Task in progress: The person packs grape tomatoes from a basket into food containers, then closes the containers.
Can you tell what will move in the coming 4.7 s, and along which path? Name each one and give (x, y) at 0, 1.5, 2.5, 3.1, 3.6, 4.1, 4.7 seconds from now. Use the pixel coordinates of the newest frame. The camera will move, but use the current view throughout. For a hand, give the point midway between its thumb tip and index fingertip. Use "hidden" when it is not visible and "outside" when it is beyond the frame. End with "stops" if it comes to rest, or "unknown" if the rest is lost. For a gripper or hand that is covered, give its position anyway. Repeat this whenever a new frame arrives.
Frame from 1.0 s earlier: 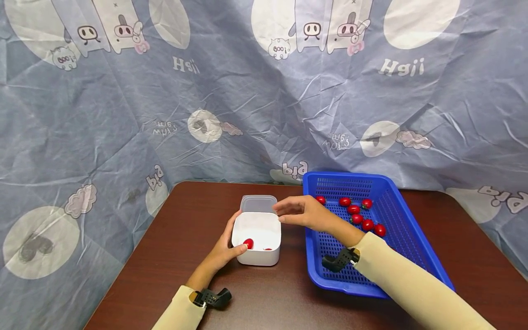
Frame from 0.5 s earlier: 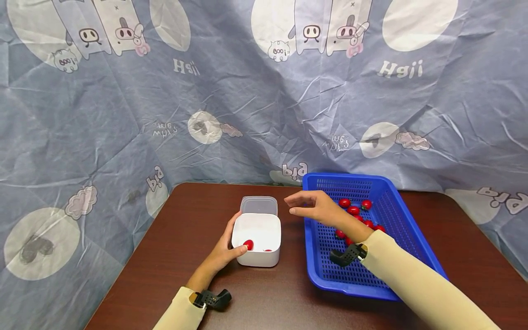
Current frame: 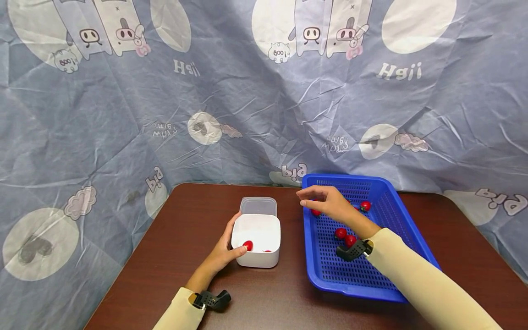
red grape tomato: (316, 213) (316, 213) (315, 210) (315, 211) (316, 210) (317, 205) (323, 188)
right hand: (306, 199) (321, 203) (320, 211) (319, 212) (320, 210) (320, 205) (327, 188)

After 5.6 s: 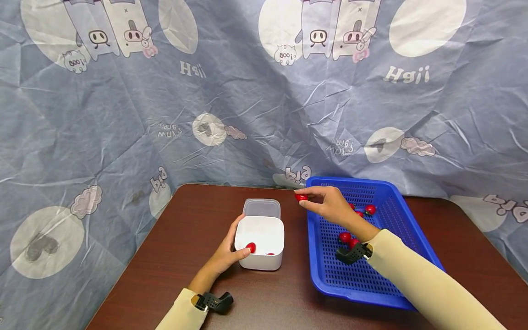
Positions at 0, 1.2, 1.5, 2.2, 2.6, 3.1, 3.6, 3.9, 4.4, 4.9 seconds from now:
red grape tomato: (301, 197) (278, 220) (277, 223) (274, 239) (260, 236) stops
right hand: (304, 198) (282, 221) (280, 223) (279, 230) (279, 230) (279, 228) (284, 215) (294, 203) (311, 190) (324, 185)

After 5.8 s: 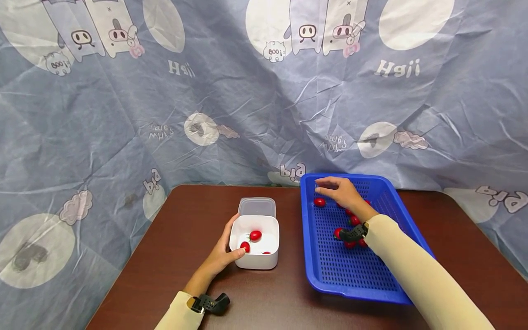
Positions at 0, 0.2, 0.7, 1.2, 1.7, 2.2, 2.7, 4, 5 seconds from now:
red grape tomato: (319, 202) (319, 202) (319, 202) (319, 202) (324, 203) (324, 203) (323, 200) (320, 187) (291, 193)
right hand: (322, 187) (323, 188) (323, 194) (324, 199) (327, 205) (327, 204) (326, 201) (322, 186) (293, 194)

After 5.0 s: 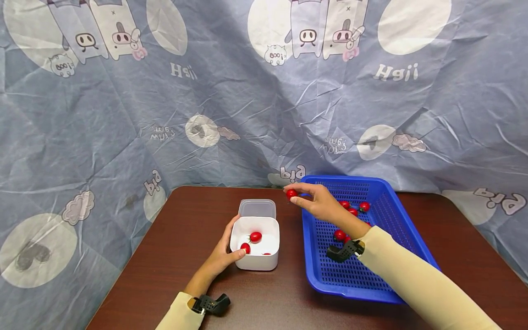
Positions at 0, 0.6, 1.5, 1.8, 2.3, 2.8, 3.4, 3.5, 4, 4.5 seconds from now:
red grape tomato: (291, 194) (276, 210) (270, 225) (269, 229) (268, 233) (262, 244) stops
right hand: (294, 195) (279, 211) (273, 225) (271, 231) (271, 230) (273, 230) (274, 221) (276, 218) (295, 209) (316, 205)

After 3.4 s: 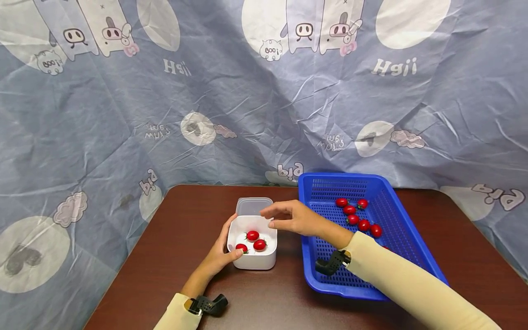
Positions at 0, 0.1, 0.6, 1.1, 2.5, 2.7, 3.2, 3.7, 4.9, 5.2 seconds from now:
red grape tomato: (339, 233) (339, 233) (339, 233) (339, 233) (339, 233) (339, 233) (338, 234) (337, 233) (331, 214) (331, 207)
right hand: (271, 221) (273, 218) (292, 208) (313, 204) (338, 229) (338, 230) (339, 233) (339, 234) (334, 215) (333, 207)

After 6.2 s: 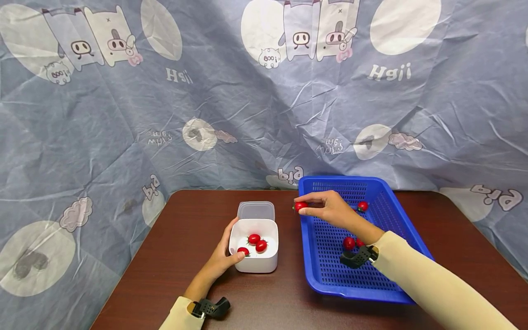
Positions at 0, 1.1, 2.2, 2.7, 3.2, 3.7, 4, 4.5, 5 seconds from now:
red grape tomato: (301, 206) (274, 224) (269, 232) (270, 250) stops
right hand: (304, 207) (278, 226) (273, 234) (272, 234) (273, 234) (279, 225) (291, 220) (316, 217) (336, 217)

